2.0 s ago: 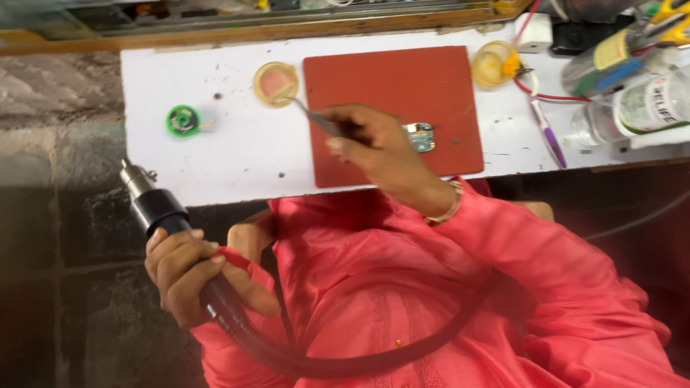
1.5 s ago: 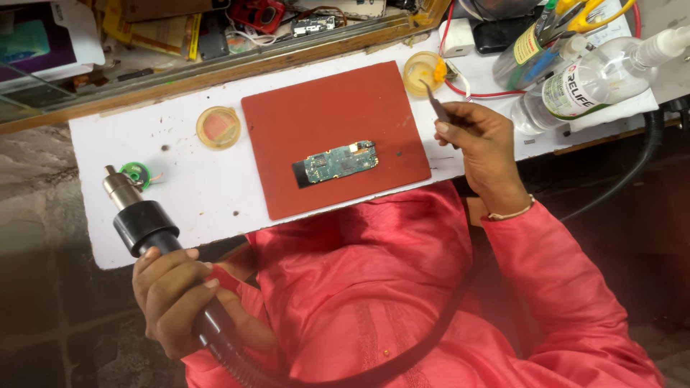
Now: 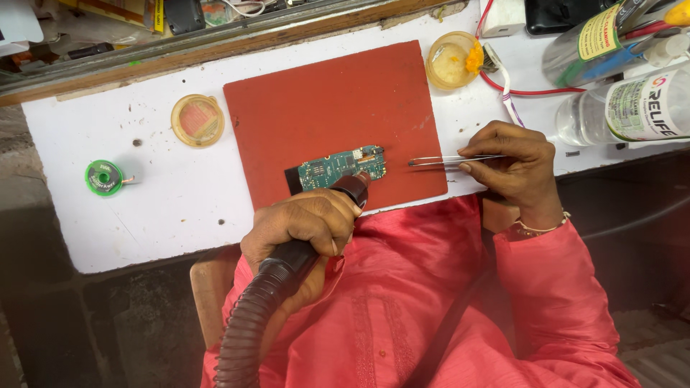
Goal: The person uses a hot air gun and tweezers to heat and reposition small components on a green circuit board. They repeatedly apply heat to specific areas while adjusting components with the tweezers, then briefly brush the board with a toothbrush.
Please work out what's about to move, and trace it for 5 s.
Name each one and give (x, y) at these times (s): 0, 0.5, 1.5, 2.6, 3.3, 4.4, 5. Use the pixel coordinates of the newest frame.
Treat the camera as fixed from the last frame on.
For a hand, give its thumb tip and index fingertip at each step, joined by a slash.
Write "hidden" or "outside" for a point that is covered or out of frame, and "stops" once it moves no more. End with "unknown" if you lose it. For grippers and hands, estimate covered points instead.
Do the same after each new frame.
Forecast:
black hot air gun with hose: (317, 226) (322, 228) (326, 232) (332, 233) (333, 234) (335, 234) (325, 241)
metal tweezers: (451, 160) (455, 163) (453, 162) (456, 162) (457, 163) (457, 163) (423, 172)
left hand: (341, 234)/(326, 246) (348, 237)/(327, 249) (345, 252)/(334, 258) (359, 249)/(340, 258) (358, 250)/(341, 256) (347, 263)/(341, 258) (321, 289)/(332, 269)
right hand: (462, 165)/(464, 147) (467, 169)/(467, 150) (467, 168)/(467, 149) (469, 170)/(469, 151) (469, 170)/(469, 151) (468, 170)/(470, 153) (435, 178)/(432, 164)

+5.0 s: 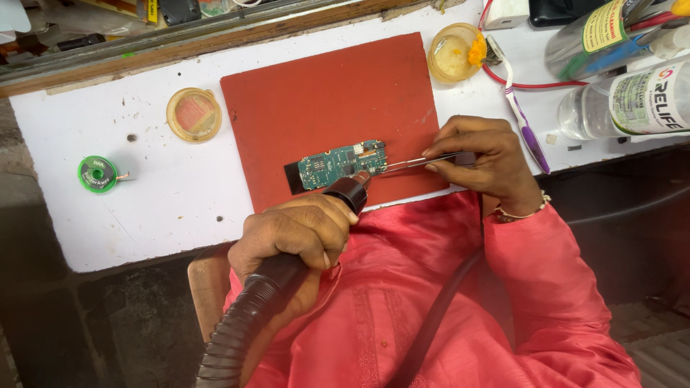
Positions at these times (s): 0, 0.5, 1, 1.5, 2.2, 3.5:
left hand: (304, 281)/(320, 260) (303, 278)/(318, 259) (309, 272)/(317, 260) (317, 273)/(317, 263) (325, 258)/(320, 256) (330, 258)/(314, 267)

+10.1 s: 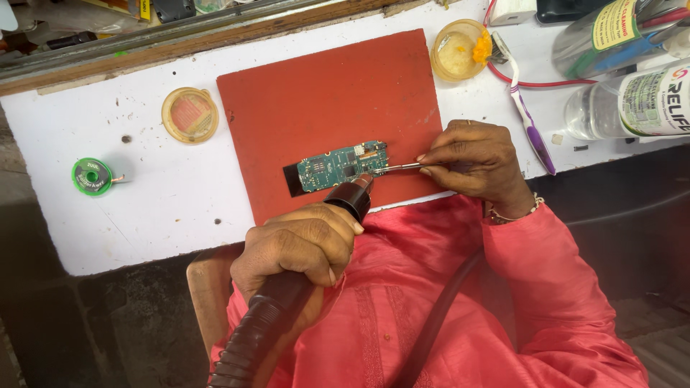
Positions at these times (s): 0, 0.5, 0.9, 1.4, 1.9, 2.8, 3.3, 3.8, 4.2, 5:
metal tweezers: (413, 166) (413, 166) (427, 159) (432, 147) stops
left hand: (339, 258)/(321, 274) (345, 256)/(324, 274) (349, 259)/(324, 278) (329, 268)/(322, 277) (327, 263)/(325, 274) (322, 285)/(322, 274) (324, 282)/(323, 274) (320, 284)/(325, 272) (336, 259)/(323, 272) (320, 289)/(331, 272)
right hand: (425, 168)/(424, 158) (424, 168)/(423, 158) (436, 161)/(438, 150) (442, 149)/(446, 141) stops

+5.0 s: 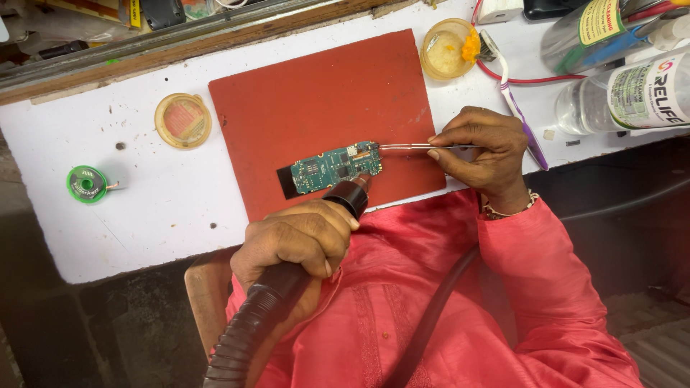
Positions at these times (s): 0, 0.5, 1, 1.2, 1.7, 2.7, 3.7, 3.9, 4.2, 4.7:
left hand: (305, 281)/(320, 266) (321, 273)/(320, 268) (337, 251)/(318, 266) (333, 254)/(316, 264) (322, 272)/(314, 267) (317, 263)/(316, 267) (297, 300)/(319, 270) (317, 266)/(315, 264) (307, 292)/(319, 271) (337, 256)/(319, 268)

